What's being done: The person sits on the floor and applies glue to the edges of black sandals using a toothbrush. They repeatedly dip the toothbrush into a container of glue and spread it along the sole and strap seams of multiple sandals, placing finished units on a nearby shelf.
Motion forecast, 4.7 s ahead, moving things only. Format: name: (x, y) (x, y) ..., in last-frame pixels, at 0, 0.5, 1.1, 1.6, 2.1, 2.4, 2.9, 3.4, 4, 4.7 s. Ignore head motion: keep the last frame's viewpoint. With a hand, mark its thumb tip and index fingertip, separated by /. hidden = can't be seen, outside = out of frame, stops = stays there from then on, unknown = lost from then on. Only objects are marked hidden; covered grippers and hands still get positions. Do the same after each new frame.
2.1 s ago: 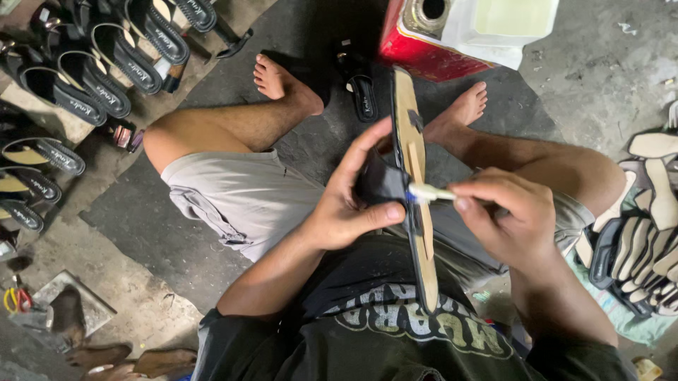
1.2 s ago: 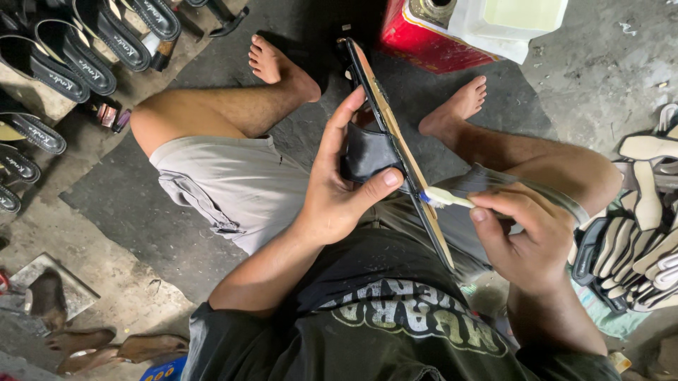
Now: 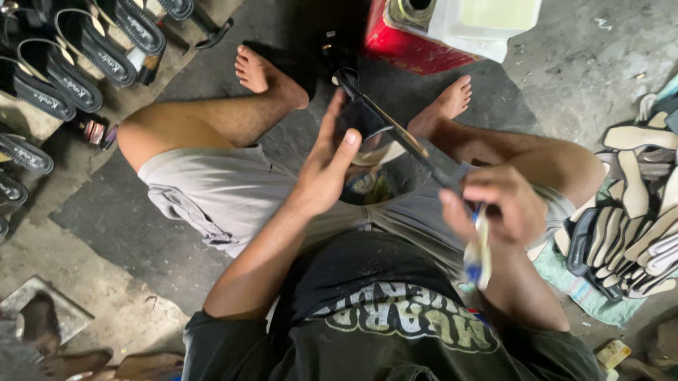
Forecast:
white and blue toothbrush: (482, 233) (530, 84) (547, 52) (461, 172) (443, 192) (446, 201) (489, 133) (494, 140) (476, 172) (443, 199)
black sandal with tan underside: (394, 132) (401, 126) (378, 132) (403, 142) (410, 145) (409, 140) (440, 172) (436, 195) (421, 202) (370, 154)
left hand: (360, 124)/(346, 79) (395, 151)/(372, 99) (382, 151)/(360, 119) (397, 153)/(388, 156) (403, 170)/(404, 167) (402, 152)/(401, 145) (419, 192)/(438, 133) (421, 201)/(445, 123) (415, 191)/(433, 108) (349, 126)/(356, 77)
right hand: (446, 186)/(470, 187) (527, 99)/(530, 84) (553, 59)/(552, 48) (469, 180)/(463, 165) (443, 197)/(448, 186) (444, 205)/(450, 194) (491, 143)/(498, 129) (496, 144)/(505, 135) (479, 167)/(489, 164) (453, 206)/(452, 194)

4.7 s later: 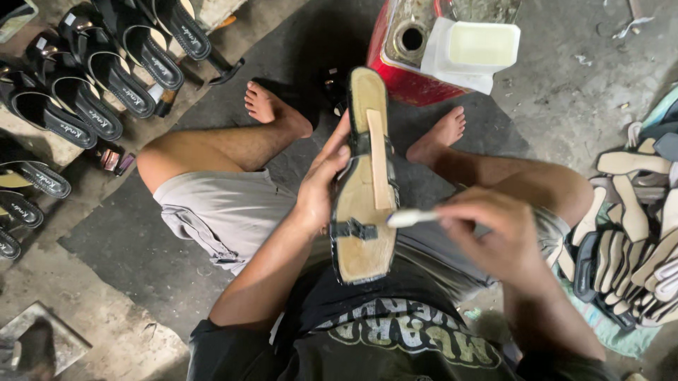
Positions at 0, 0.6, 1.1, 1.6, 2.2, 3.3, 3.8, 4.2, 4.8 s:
white and blue toothbrush: (434, 216) (516, 58) (444, 189) (449, 195) (451, 201) (510, 65) (518, 89) (429, 200) (419, 209)
black sandal with tan underside: (366, 178) (377, 198) (397, 191) (403, 194) (404, 191) (376, 187) (366, 175) (382, 162) (383, 153)
left hand: (346, 153)/(351, 112) (360, 173)/(358, 136) (383, 186)/(373, 130) (396, 196)/(383, 132) (398, 198)/(381, 131) (356, 161)/(360, 126) (348, 147)/(356, 121) (370, 147)/(363, 108) (373, 146)/(364, 108)
right hand: (444, 223)/(442, 212) (522, 66)/(520, 59) (447, 192)/(446, 182) (449, 193)/(452, 186) (453, 202)/(457, 194) (517, 73)/(515, 65) (525, 90)/(522, 86) (433, 205)/(430, 195) (421, 208)/(423, 202)

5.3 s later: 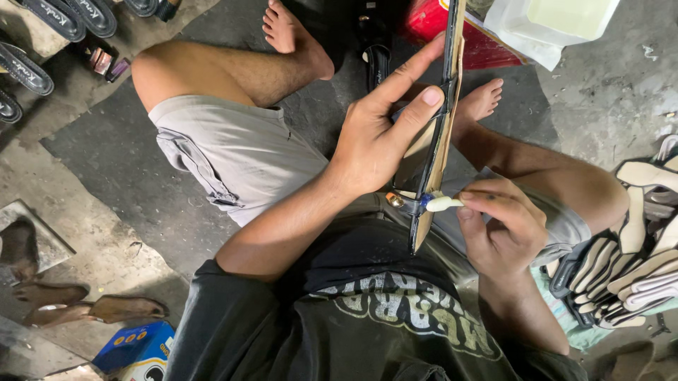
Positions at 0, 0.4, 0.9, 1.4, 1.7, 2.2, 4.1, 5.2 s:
white and blue toothbrush: (461, 202) (459, 220) (529, 159) (515, 93) (484, 101) (600, 66) hidden (567, 150)
black sandal with tan underside: (441, 122) (440, 122) (422, 116) (461, 153) (455, 165) (491, 135) hidden hidden
black sandal with tan underside: (374, 49) (374, 49) (374, 49) (374, 49) (374, 49) (374, 49) (374, 49) outside
left hand: (435, 98)/(434, 50) (429, 102)/(430, 59) (378, 89)/(395, 54) (453, 194)/(404, 102) (447, 206)/(402, 122) (464, 240)/(477, 210) outside (271, 10)/(268, 2)
right hand: (459, 199)/(469, 195) (463, 213)/(464, 206) (501, 181)/(497, 156) (520, 121)/(494, 92) (502, 116)/(474, 107) (575, 88)/(561, 93) (652, 111)/(622, 104) (555, 165)/(575, 165)

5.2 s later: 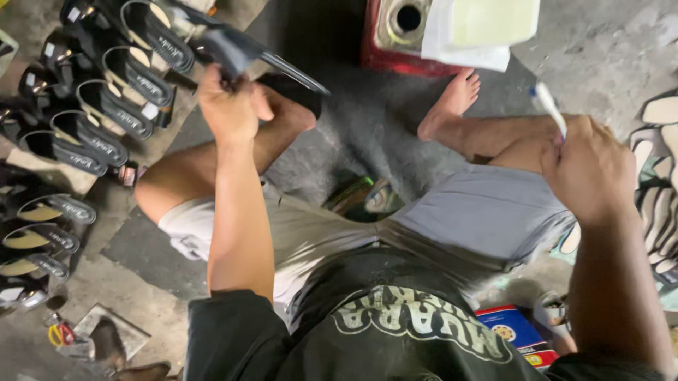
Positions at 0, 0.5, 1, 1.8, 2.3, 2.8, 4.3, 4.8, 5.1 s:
white and blue toothbrush: (558, 122) (502, 251) (475, 231) (553, 42) (472, 204) (464, 231) (485, 246) (541, 175) (561, 19)
black sandal with tan underside: (238, 51) (412, 189) (415, 210) (401, 210) (404, 183) (406, 195) (463, 274) (420, 269) (419, 291)
left hand: (247, 82)/(243, 77) (391, 198)/(400, 191) (401, 228)/(390, 148) (416, 229)/(365, 174) (427, 222)/(402, 225) (433, 239)/(424, 256) (460, 304)/(449, 275) (405, 297)/(371, 190) (388, 316)/(408, 199)
right hand: (550, 140)/(571, 134) (442, 287)/(482, 267) (429, 266)/(468, 245) (558, 53)/(557, 41) (479, 209)/(478, 198) (467, 232)/(472, 229) (484, 245)/(494, 243) (552, 176)/(556, 170) (567, 32)/(564, 20)

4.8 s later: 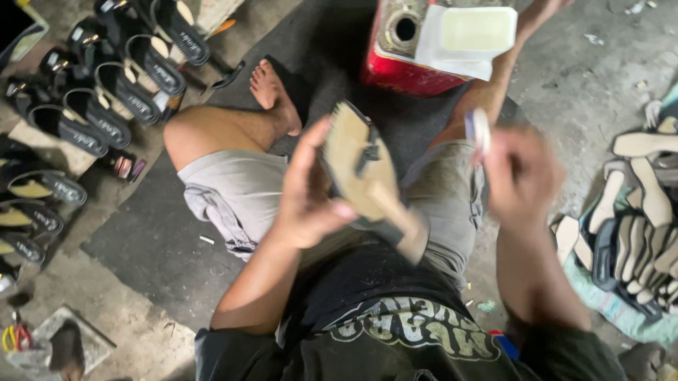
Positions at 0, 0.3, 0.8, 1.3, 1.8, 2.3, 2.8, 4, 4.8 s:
white and blue toothbrush: (483, 146) (497, 49) (487, 106) (436, 167) (434, 193) (449, 180) (439, 213) (481, 90) (505, 78)
black sandal with tan underside: (371, 180) (372, 219) (377, 185) (404, 195) (399, 202) (405, 214) (397, 203) (377, 188) (378, 174)
left hand: (358, 213)/(337, 124) (343, 234)/(371, 155) (373, 229)/(353, 141) (404, 257)/(403, 179) (398, 256)/(384, 162) (398, 268)/(393, 171) (394, 252)/(383, 147) (340, 183)/(343, 124) (360, 172)/(345, 119)
right hand: (492, 147)/(494, 140) (503, 59)/(500, 50) (496, 115)/(493, 100) (440, 174)/(444, 162) (435, 195)/(441, 187) (452, 184)/(460, 174) (440, 210)/(445, 203) (488, 96)/(486, 88) (509, 81)/(511, 71)

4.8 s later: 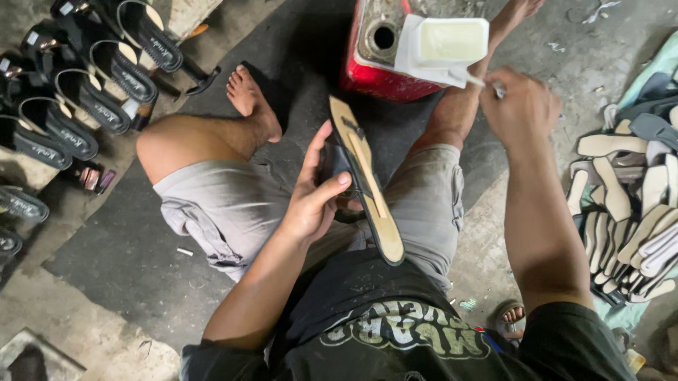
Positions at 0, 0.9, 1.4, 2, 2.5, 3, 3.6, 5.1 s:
white and blue toothbrush: (482, 84) (416, 202) (424, 222) (425, 215) (465, 225) (448, 197) (459, 186) (502, 82)
black sandal with tan underside: (362, 180) (383, 208) (366, 189) (357, 182) (370, 150) (394, 155) (410, 167) (384, 165)
left hand: (345, 178)/(328, 125) (374, 227)/(355, 150) (358, 202)/(325, 132) (360, 198)/(313, 129) (356, 150)/(323, 100) (358, 157)/(331, 111) (397, 183)/(395, 140) (386, 181)/(368, 142)
right hand: (486, 87)/(487, 77) (420, 204)/(421, 194) (426, 221)/(428, 212) (429, 216)/(434, 208) (427, 241)/(453, 206) (426, 189)/(446, 187) (429, 184)/(449, 187) (506, 94)/(507, 79)

